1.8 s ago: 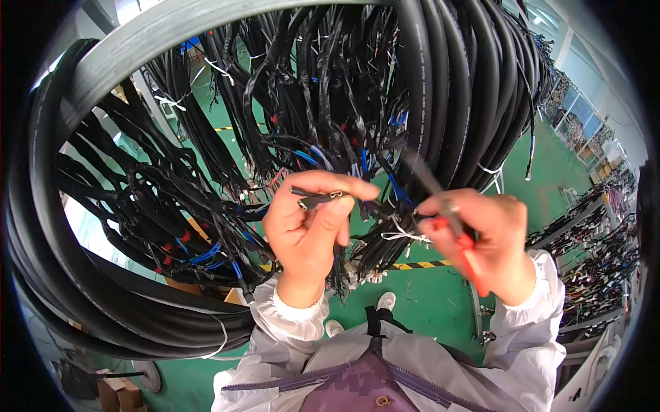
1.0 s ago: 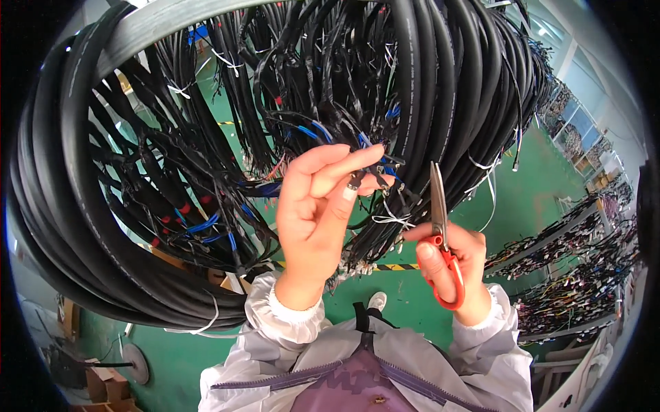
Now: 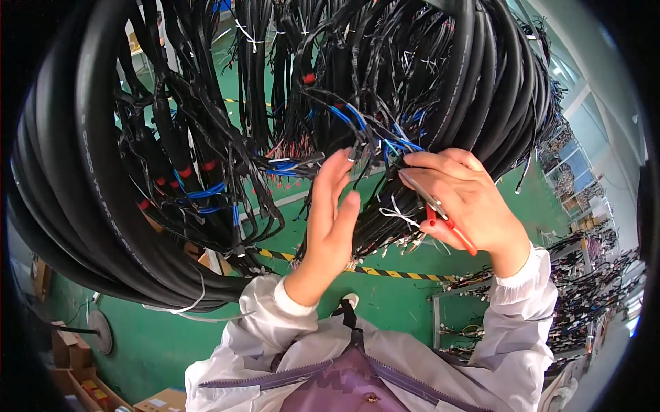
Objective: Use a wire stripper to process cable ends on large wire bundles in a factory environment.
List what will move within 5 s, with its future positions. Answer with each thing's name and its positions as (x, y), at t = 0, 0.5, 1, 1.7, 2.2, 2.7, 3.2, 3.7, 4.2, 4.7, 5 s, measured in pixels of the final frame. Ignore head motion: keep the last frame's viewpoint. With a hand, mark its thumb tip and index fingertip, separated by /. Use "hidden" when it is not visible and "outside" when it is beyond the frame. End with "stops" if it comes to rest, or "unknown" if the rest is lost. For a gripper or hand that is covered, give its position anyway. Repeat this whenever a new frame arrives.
red-handled scissors: (438, 210) (448, 199) (450, 201) (459, 202) (460, 196) (430, 185) (437, 202) (436, 197) (439, 201) (454, 199) (417, 156)
bunch of blue and black wire ends: (394, 147) (400, 143) (399, 144) (403, 144) (402, 143) (401, 129) (410, 132) (408, 129) (413, 132) (414, 138) (411, 133)
left hand: (355, 190)/(344, 154) (357, 143)/(359, 150) (374, 148)/(383, 158) (380, 144)/(391, 157) (380, 144)/(397, 161) (417, 175)/(425, 167) (334, 126)/(347, 94) (357, 131)/(345, 125) (364, 148)/(356, 145) (379, 163)/(385, 134) (408, 200)/(404, 157)
right hand: (418, 225)/(418, 182) (426, 220)/(425, 174) (426, 221)/(428, 176) (431, 223)/(433, 177) (442, 218)/(425, 175) (405, 215)/(405, 177) (423, 200)/(417, 168) (422, 197)/(415, 167) (425, 203)/(418, 172) (430, 212)/(424, 174) (404, 181)/(403, 150)

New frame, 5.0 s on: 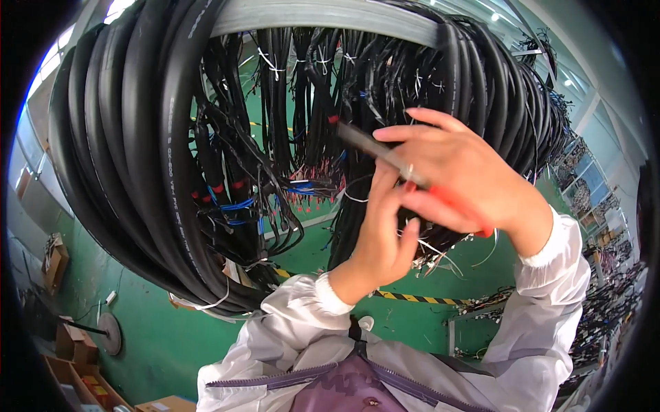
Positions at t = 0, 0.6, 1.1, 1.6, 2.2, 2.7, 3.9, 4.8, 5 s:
red-handled scissors: (418, 179) (436, 188) (439, 187) (435, 186) (432, 186) (442, 193) (429, 183) (395, 199) (388, 194)
black cable branch with blue wires and terminals: hidden (352, 141) (367, 220) (368, 217) (370, 209) (381, 188) (362, 199) (361, 177) (360, 174)
left hand: (414, 220)/(408, 180) (350, 153)/(344, 136) (363, 178)/(376, 205) (356, 191)/(376, 189) (319, 182)/(395, 200) (332, 163)/(404, 158) (310, 179)/(370, 176) (361, 193)/(389, 164) (358, 185)/(395, 163)
right hand: (406, 202)/(405, 174) (430, 200)/(435, 178) (432, 201)/(440, 178) (428, 197)/(439, 177) (425, 197)/(433, 176) (428, 199)/(435, 177) (421, 195)/(430, 177) (391, 212)/(394, 195) (392, 203)/(390, 190)

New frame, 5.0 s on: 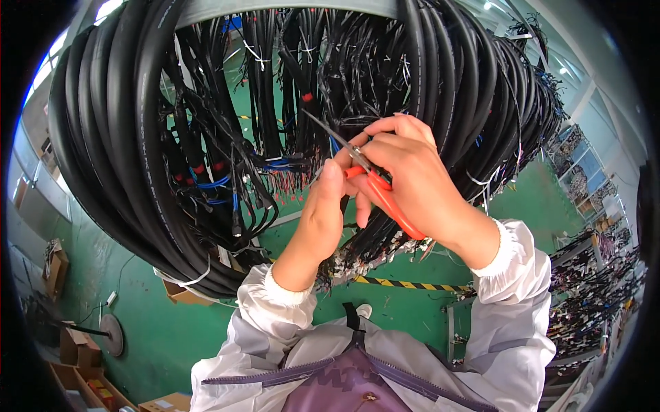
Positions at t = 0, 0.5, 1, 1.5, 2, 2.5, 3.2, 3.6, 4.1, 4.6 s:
red-handled scissors: (366, 167) (389, 158) (457, 211) (372, 223) (354, 219) (353, 219) (392, 182) (391, 184) (391, 188) (401, 170)
black cable branch with blue wires and terminals: (336, 147) (348, 163) (344, 179) (330, 182) (325, 179) (323, 182) (328, 178) (326, 183) (328, 194) (327, 196)
left hand: (331, 155)/(373, 137) (339, 187)/(337, 155) (340, 163)/(344, 159) (336, 184)/(337, 168) (325, 185)/(326, 163) (328, 182)/(330, 165) (332, 177)/(332, 174) (330, 182)/(327, 162) (327, 187)/(343, 179) (315, 185)/(346, 188)
right hand: (371, 176)/(368, 163) (381, 175)/(394, 166) (417, 231)/(414, 186) (361, 237)/(376, 202) (348, 231)/(362, 196) (350, 228)/(364, 202) (419, 182)/(406, 150) (411, 181)/(398, 159) (412, 187)/(397, 161) (410, 177)/(401, 153)

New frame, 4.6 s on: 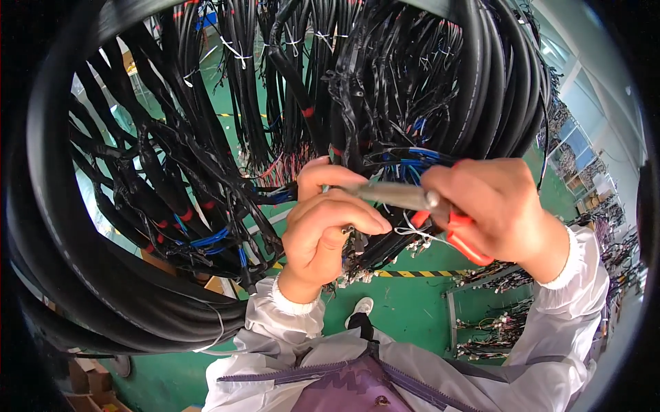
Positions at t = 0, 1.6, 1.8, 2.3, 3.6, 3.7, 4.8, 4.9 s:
red-handled scissors: (433, 202) (376, 266) (294, 205) (340, 216) (391, 259) (391, 261) (412, 304) (407, 299)
bunch of blue and black wire ends: hidden hidden hidden (299, 236) (321, 290) (320, 289) (314, 315) (314, 309)
left hand: (344, 237)/(370, 222) (335, 287)/(330, 274) (255, 279)/(209, 242) (224, 269)/(214, 236) (281, 273)/(262, 249) (280, 273)/(263, 248) (277, 262)/(257, 257) (278, 258)/(255, 258)
right hand: (441, 207)/(435, 184) (341, 284)/(323, 217) (282, 217)/(267, 164) (339, 242)/(281, 210) (415, 288)/(311, 246) (418, 290)/(314, 247) (436, 337)/(328, 289) (427, 333)/(326, 288)

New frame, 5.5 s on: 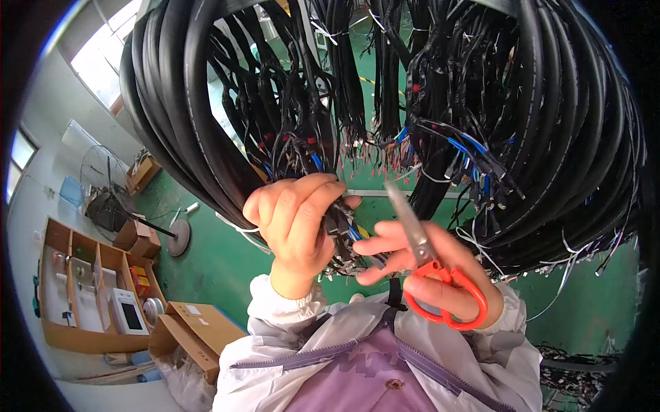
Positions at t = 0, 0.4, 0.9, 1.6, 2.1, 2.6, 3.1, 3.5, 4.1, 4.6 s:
red-handled scissors: (427, 259) (388, 218) (389, 241) (377, 242) (373, 232) (375, 228) (385, 220) (369, 221) (352, 223) (371, 215)
bunch of blue and black wire ends: (349, 231) (348, 237) (331, 245) (325, 239) (319, 243) (313, 239) (305, 240) (291, 238) (269, 231) (268, 227)
left hand: (347, 201)/(335, 184) (337, 211)/(338, 187) (346, 214)/(336, 189) (343, 208)/(336, 189) (346, 225)/(326, 195) (341, 216)/(326, 193) (330, 213)/(322, 204) (334, 224)/(309, 202) (317, 217)/(297, 207) (312, 215)/(302, 202)
right hand: (414, 282)/(385, 221) (364, 221)/(364, 178) (362, 259)/(374, 215) (373, 247)/(366, 213) (373, 239)/(374, 200) (381, 233)/(376, 194) (388, 225)/(377, 183) (372, 222)/(359, 191) (357, 218)/(345, 191) (363, 216)/(360, 179)

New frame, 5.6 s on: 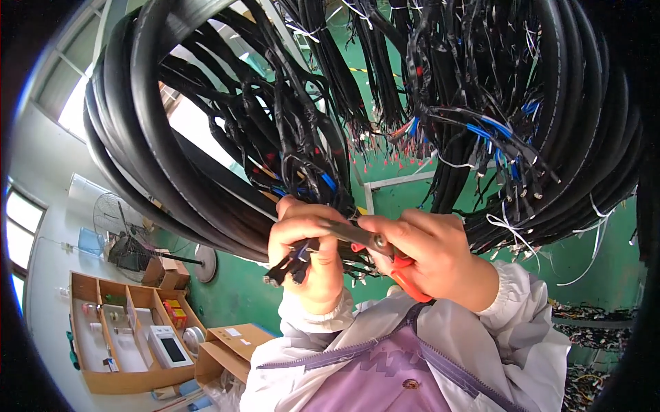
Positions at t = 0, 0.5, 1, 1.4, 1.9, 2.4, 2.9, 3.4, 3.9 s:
red-handled scissors: (381, 244) (455, 250) (431, 226) (452, 193) (454, 192) (482, 179) (503, 195) (430, 226) (438, 199)
bunch of blue and black wire ends: (295, 260) (359, 231) (380, 229) (387, 203) (392, 204) (400, 192) (401, 187) (401, 187) hidden
black cable branch with sleeved terminals: hidden hidden hidden hidden hidden (344, 189) (351, 202) (376, 203) (374, 204)
left hand: (337, 236)/(318, 226) (373, 212)/(371, 197) (375, 217)/(388, 184) (392, 202)/(365, 181) (396, 201)/(362, 184) (380, 226)/(311, 229) (325, 240)/(333, 181) (367, 230)/(354, 181) (381, 204)/(372, 189)
right hand: (375, 246)/(368, 222) (417, 250)/(415, 228) (394, 245)/(391, 210) (410, 219)/(405, 196) (416, 215)/(408, 190) (460, 184)/(444, 177) (485, 204)/(482, 173) (407, 232)/(410, 202) (395, 210)/(402, 187)

